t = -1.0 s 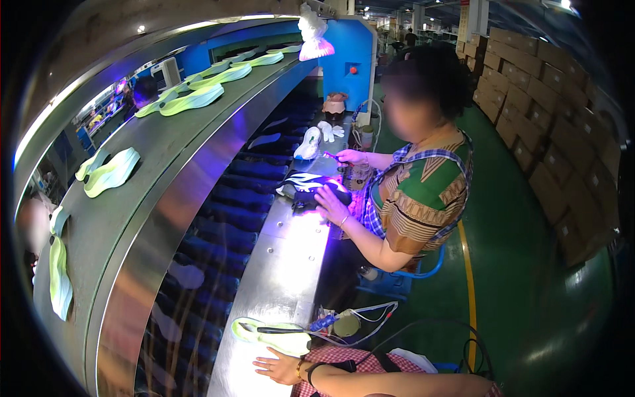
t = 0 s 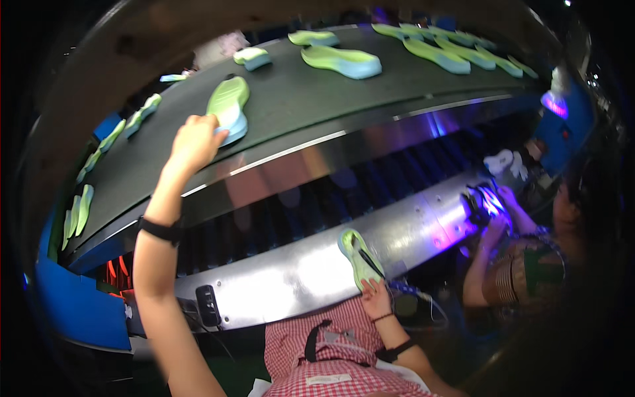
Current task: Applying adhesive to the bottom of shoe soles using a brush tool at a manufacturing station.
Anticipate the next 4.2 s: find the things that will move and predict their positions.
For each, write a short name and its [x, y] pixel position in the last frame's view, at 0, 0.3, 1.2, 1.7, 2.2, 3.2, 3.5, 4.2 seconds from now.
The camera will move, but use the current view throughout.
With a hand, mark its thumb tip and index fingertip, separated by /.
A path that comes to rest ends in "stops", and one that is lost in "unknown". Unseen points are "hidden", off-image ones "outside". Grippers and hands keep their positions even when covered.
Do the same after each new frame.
green and blue shoe sole: [228, 109] [204, 179] [281, 300] [284, 294] [318, 279] [324, 286] [297, 274] [309, 287]
black glue brush with hose: [370, 262] [370, 262] [357, 259] [374, 260] [358, 287] [336, 249] [337, 307] [336, 283]
left hand: [220, 135]/[210, 131] [179, 217]/[181, 201] [272, 304]/[288, 298] [275, 298]/[293, 291] [291, 279]/[319, 268] [286, 275]/[322, 265] [265, 269]/[298, 257] [268, 275]/[305, 261]
right hand: [382, 279]/[368, 280] [383, 271]/[365, 274] [352, 256]/[354, 250] [361, 254]/[361, 246] [350, 290]/[346, 280] [319, 254]/[319, 247] [323, 312]/[318, 303] [321, 294]/[317, 285]

